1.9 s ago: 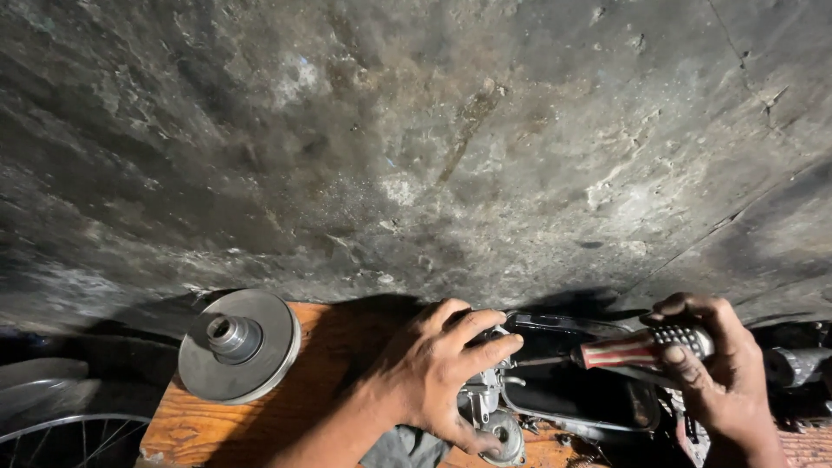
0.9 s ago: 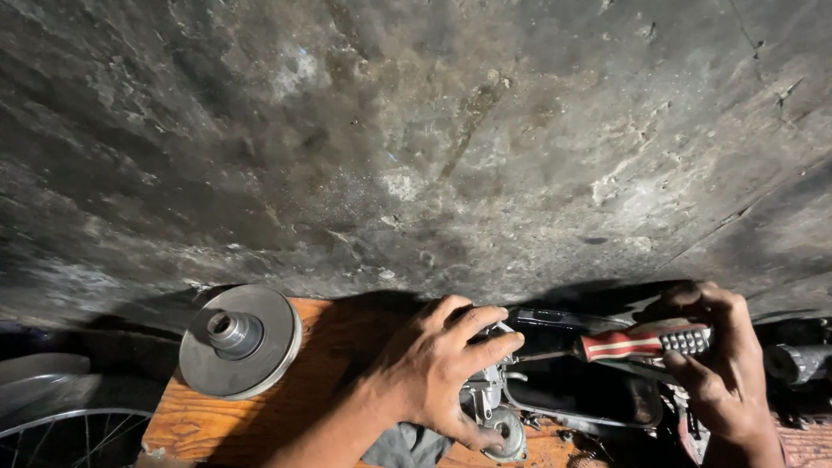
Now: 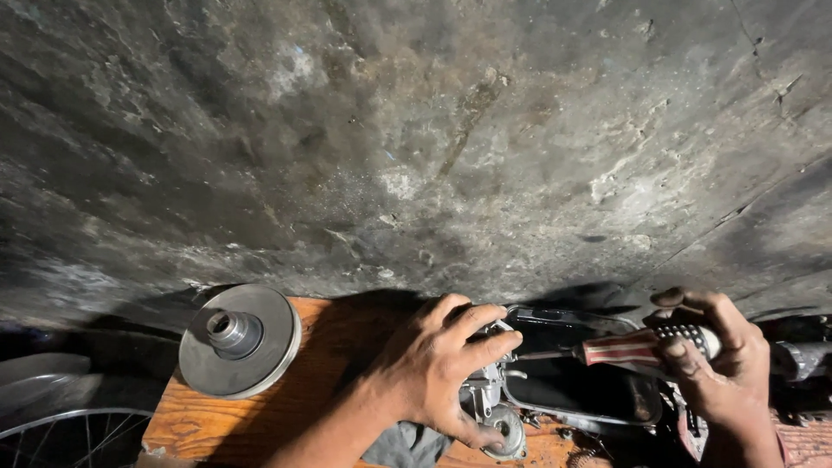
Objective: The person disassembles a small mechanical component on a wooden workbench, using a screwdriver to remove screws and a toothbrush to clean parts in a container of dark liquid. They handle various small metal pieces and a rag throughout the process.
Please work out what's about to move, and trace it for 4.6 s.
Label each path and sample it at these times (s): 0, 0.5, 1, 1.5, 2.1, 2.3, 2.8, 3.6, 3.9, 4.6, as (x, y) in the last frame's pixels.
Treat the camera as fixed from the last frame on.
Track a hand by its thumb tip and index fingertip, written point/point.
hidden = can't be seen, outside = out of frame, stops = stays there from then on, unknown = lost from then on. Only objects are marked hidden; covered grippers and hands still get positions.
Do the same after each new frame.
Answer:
right hand: (670, 340)/(667, 309) (673, 338)/(686, 294) (674, 345)/(694, 294) (676, 347)/(674, 302) (671, 344)/(684, 300) (671, 347)/(690, 302) (680, 349)/(678, 295) (677, 336)/(690, 306) (675, 330)/(683, 308) (673, 346)/(672, 302)

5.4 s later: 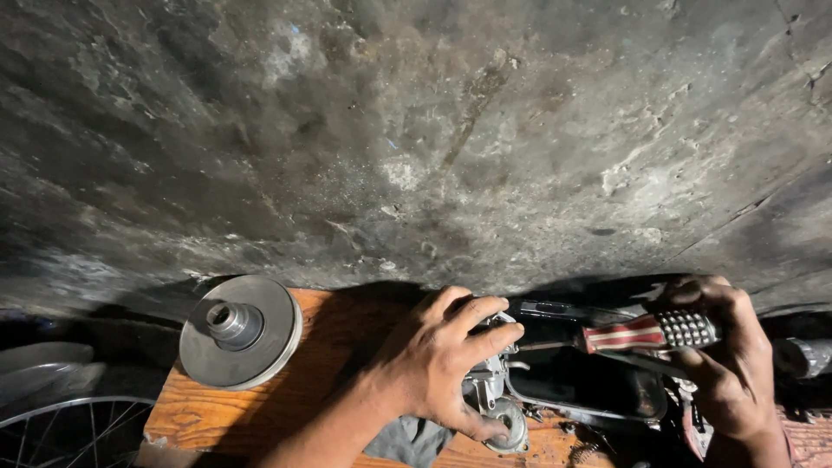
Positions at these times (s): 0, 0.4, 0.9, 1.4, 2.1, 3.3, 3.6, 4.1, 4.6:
right hand: (687, 351)/(687, 296) (675, 325)/(672, 309) (676, 336)/(690, 294) (679, 343)/(684, 297) (672, 334)/(678, 293) (668, 322)/(668, 309) (684, 347)/(699, 290) (666, 343)/(682, 285) (662, 339)/(680, 304)

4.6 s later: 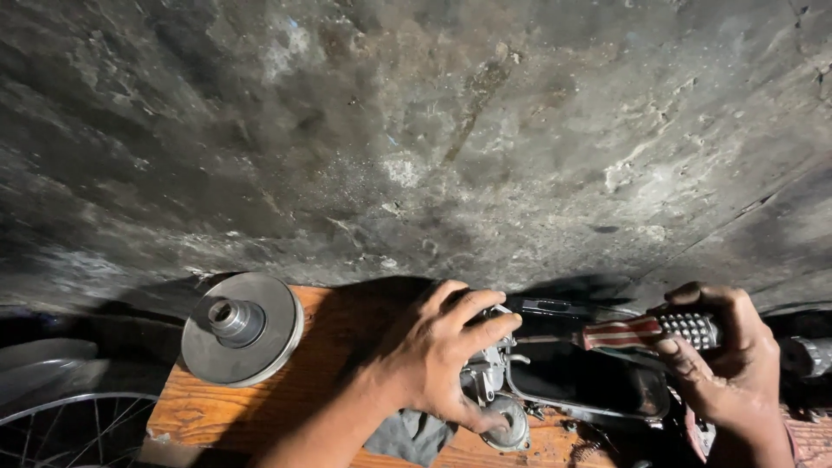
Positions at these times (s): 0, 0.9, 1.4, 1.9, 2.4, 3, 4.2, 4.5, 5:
screwdriver with stars-and-stripes handle: (625, 334) (631, 340) (633, 340) (631, 340) (632, 342) (640, 364) (475, 441) (472, 453) (472, 453)
silver metal carburetor body: (481, 354) (486, 362) (486, 363) (486, 361) (486, 361) (453, 345) (431, 337) (431, 340) (445, 344)
left hand: (502, 430)/(516, 320) (509, 435)/(528, 327) (505, 440)/(532, 324) (509, 439)/(534, 314) (508, 439)/(532, 312) (456, 401)/(495, 296) (452, 343)/(444, 275) (439, 364)/(442, 299) (447, 376)/(437, 310)
right hand: (666, 338)/(685, 303) (665, 338)/(680, 317) (666, 335)/(679, 323) (666, 335)/(679, 323) (671, 331)/(685, 320) (692, 354)/(708, 329) outside/(460, 418) (485, 455)/(475, 430) (477, 452)/(462, 427)

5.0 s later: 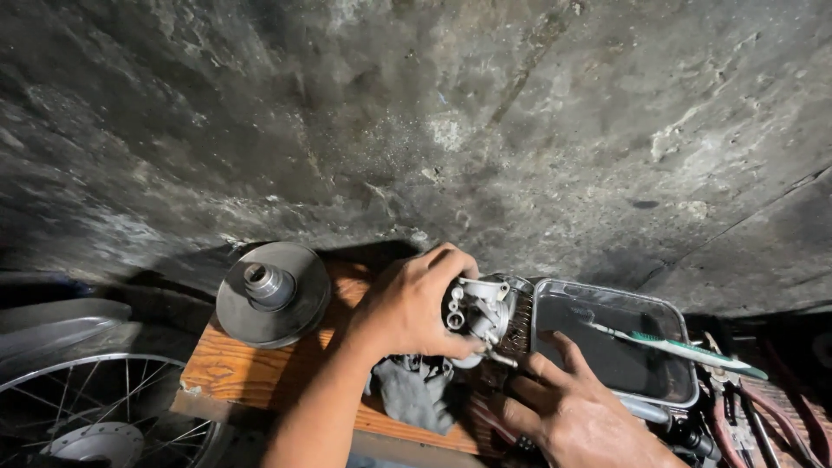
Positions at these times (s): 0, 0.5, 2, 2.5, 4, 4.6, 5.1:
silver metal carburetor body: (473, 315) (487, 313) (490, 300) (487, 298) (503, 287) (508, 284) (512, 282)
left hand: (473, 346)/(467, 281) (486, 365)/(471, 302) (497, 337)/(482, 291) (493, 345)/(483, 290) (548, 348)/(531, 314) (547, 343)/(532, 316) (550, 346)/(538, 318)
right hand: (501, 421)/(486, 397) (498, 421)/(483, 393) (567, 357)/(558, 346) (556, 362)/(548, 344) (643, 309)/(641, 311) (733, 337)/(738, 333) outside/(717, 414)

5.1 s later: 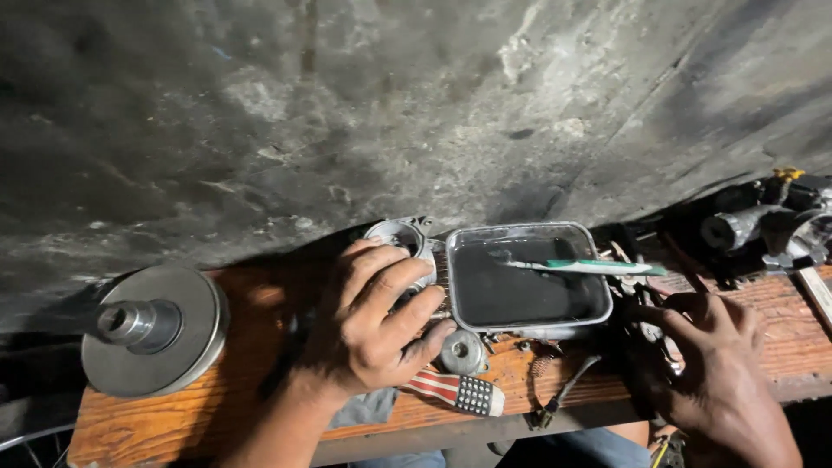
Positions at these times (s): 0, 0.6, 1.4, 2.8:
silver metal carburetor body: (399, 261) (408, 260) (403, 261) (363, 273)
black cylindrical choke unit with cable: (624, 341) (635, 337) (644, 331) (442, 275)
left hand: (451, 323)/(437, 293) (455, 318)/(441, 291) (452, 318)/(436, 290) (414, 321)/(403, 261)
right hand: (642, 378)/(636, 316) (623, 390)/(627, 319) (627, 369)/(655, 319) (471, 301)/(455, 247)

